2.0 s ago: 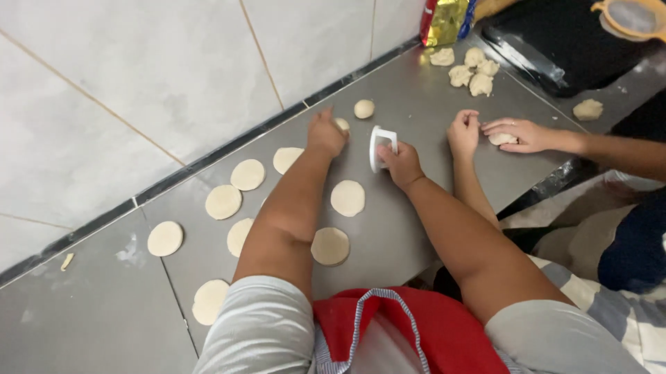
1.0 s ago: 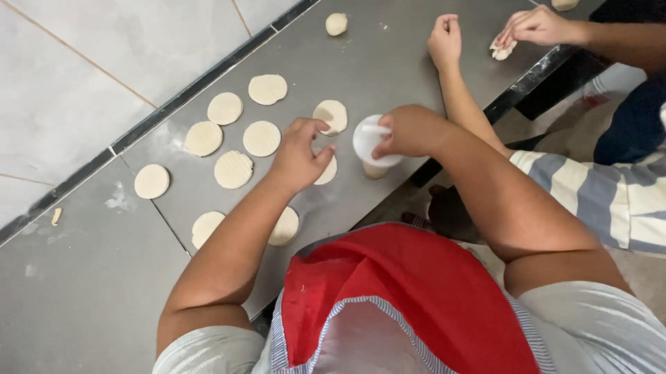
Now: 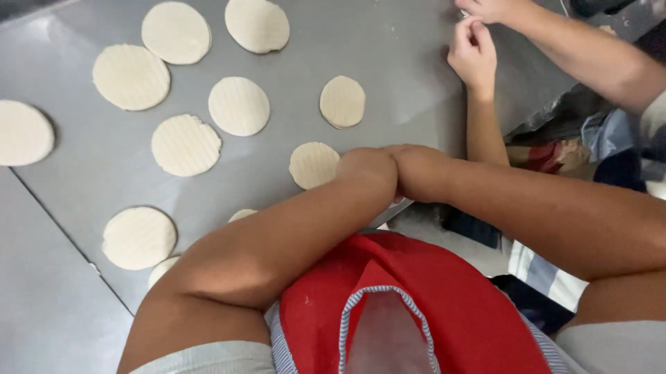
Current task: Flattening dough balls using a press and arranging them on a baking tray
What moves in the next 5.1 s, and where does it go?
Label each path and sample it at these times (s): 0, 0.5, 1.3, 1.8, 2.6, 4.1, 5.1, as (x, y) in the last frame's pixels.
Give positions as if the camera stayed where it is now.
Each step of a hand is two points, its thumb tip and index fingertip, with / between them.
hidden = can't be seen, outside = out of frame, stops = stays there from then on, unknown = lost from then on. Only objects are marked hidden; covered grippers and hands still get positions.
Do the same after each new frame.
white plastic dough press: hidden hidden (432, 201) (420, 220) (440, 175) (395, 203) (418, 192)
dough ball / disc: hidden hidden (425, 202) (392, 207) (258, 173) stops
left hand: (382, 189)/(380, 179) (381, 182)/(377, 178) (448, 246)/(461, 223) (417, 246)/(410, 222) (388, 66)/(381, 44) (390, 178)/(381, 162) (403, 163)/(395, 147)
right hand: (391, 209)/(390, 186) (386, 210)/(384, 187) (415, 180)/(395, 179) (403, 197)/(385, 202) (412, 173)/(421, 184) (375, 194)/(384, 171) (367, 188)/(377, 164)

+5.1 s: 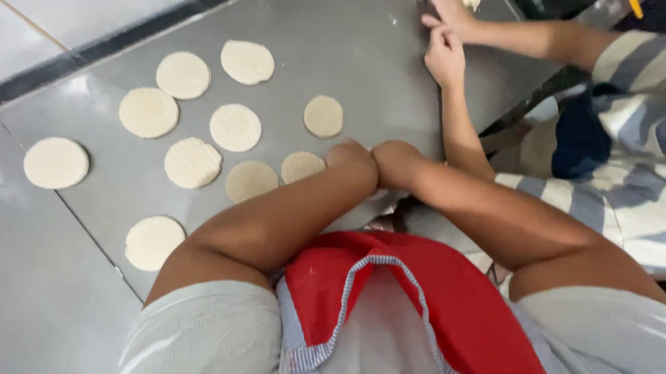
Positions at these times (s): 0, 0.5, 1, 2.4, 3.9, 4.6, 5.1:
white plastic dough press: (387, 172) (395, 163) (395, 117) (398, 111) stops
dough ball / disc: (359, 15) (359, 15) (375, 174) (235, 318) outside outside outside
flat dough disc: (324, 116) (324, 116) (324, 116) (323, 132) outside outside outside
left hand: (387, 169)/(380, 157) (377, 180)/(366, 153) (385, 183)/(374, 157) (236, 339)/(219, 324) outside outside outside
right hand: (358, 195)/(366, 173) (392, 175)/(404, 174) (390, 135)/(409, 107) (326, 141)/(308, 129) outside outside outside

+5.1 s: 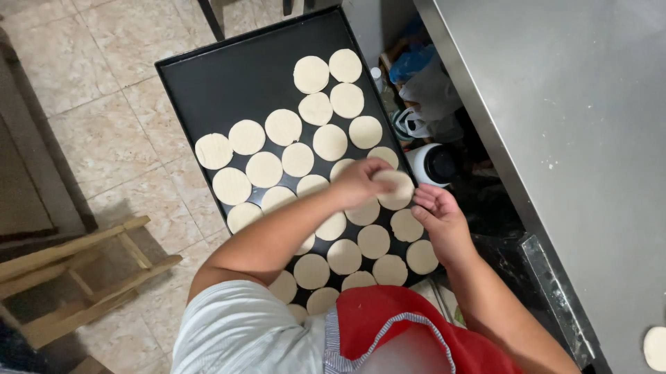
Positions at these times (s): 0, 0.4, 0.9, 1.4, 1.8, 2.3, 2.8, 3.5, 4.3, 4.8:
dough ball / disc: outside outside outside outside outside outside outside outside outside (603, 352)
flat dough disc: (393, 189) (277, 90) (274, 93) (278, 92) (271, 95) stops
flat dough disc: (648, 343) (648, 343) (648, 343) (648, 343) (648, 343) (648, 343) (648, 343) (640, 342) (650, 357) (379, 218)
flat dough disc: outside outside outside outside outside outside outside outside outside (594, 348)
left hand: (394, 184)/(391, 169) (285, 87)/(271, 83) (279, 89)/(267, 84) (317, 128)/(290, 87) (322, 112)/(295, 81) (292, 123)/(278, 98) (372, 141)/(369, 104) (665, 360)/(651, 320) outside/(661, 342) (387, 223)/(371, 202)
right hand: (415, 208)/(424, 187) (459, 257)/(460, 247) (459, 270)/(460, 263) (461, 279)/(462, 274) (458, 289)/(459, 279) (550, 365)/(557, 366) outside outside outside (611, 362)/(612, 336)

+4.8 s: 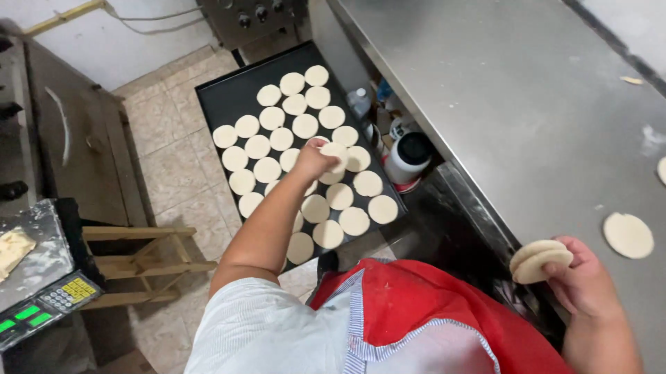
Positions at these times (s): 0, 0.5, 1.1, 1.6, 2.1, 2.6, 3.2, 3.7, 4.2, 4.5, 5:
dough ball / disc: (537, 256) (460, 223) (411, 194) (328, 184) (249, 125) (227, 115) (222, 117) stops
flat dough disc: (333, 158) (250, 102) (245, 107) stops
flat dough disc: (543, 265) (457, 225) (407, 195) (322, 181) (332, 176) (405, 207) (331, 169) (254, 111) (214, 91) (216, 90) hidden
left hand: (338, 160)/(328, 147) (250, 100)/(244, 94) (270, 105)/(264, 90) (317, 177)/(328, 178) (251, 124)/(246, 115) (221, 113)/(229, 106) (319, 172)/(324, 167) (245, 98)/(255, 102) (201, 93)/(204, 85) (215, 103)/(216, 95) (294, 132)/(289, 122)
right hand: (547, 265)/(551, 246) (465, 232)/(472, 216) (414, 200)/(423, 189) (329, 195)/(336, 170) (338, 189)/(339, 177) (412, 213)/(418, 205) (344, 180)/(351, 167) (366, 193)/(366, 187) (415, 222)/(417, 218) (416, 224)/(418, 220) (548, 248)/(549, 251)

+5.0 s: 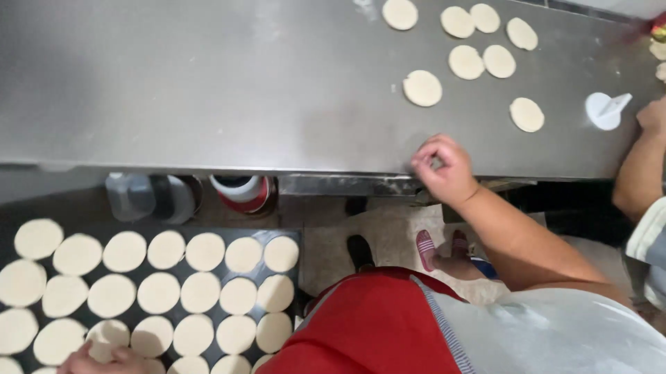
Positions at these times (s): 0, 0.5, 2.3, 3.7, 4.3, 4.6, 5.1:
flat dough disc: (527, 114) (548, 119) (493, 91) outside (263, 359) outside outside
flat dough disc: (498, 61) (498, 61) (472, 80) (268, 358) (263, 348) outside outside
flat dough disc: (423, 88) (423, 88) (313, 368) outside outside outside outside
flat dough disc: (466, 62) (466, 62) (320, 341) outside outside outside outside
left hand: (118, 342)/(95, 346) (402, 126)/(404, 104) (311, 358)/(291, 357) outside outside outside outside
right hand: (414, 158)/(418, 160) (521, 126)/(524, 117) (479, 83)/(475, 74) (270, 356)/(272, 335) (265, 348)/(276, 328) outside/(268, 359) outside/(41, 355)

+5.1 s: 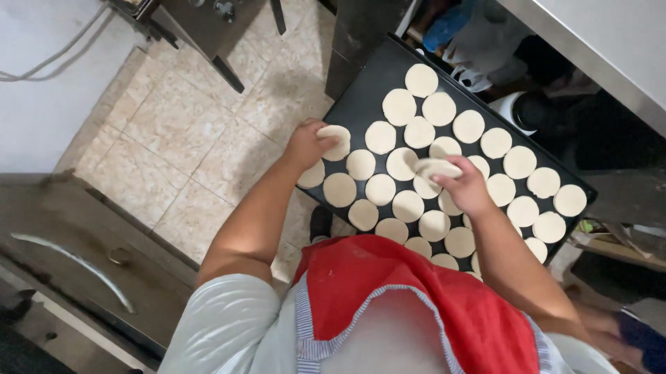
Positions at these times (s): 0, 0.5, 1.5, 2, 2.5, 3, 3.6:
flat dough disc: (439, 168) (352, 109) (378, 78) (390, 63) (386, 54) stops
flat dough disc: (435, 172) (347, 117) (364, 86) stops
flat dough disc: (331, 136) (291, 155) (328, 121) (348, 113) stops
left hand: (336, 138)/(326, 130) (293, 152)/(289, 147) (330, 122)/(324, 123) (321, 147)/(311, 137) (322, 150)/(309, 140) (323, 151)/(314, 139) (304, 187)/(311, 176)
right hand: (430, 177)/(440, 159) (349, 115)/(354, 98) (331, 124)/(326, 108) (394, 62)/(406, 50) (356, 90)/(364, 73) (360, 81)/(390, 52) (574, 232)/(562, 258)

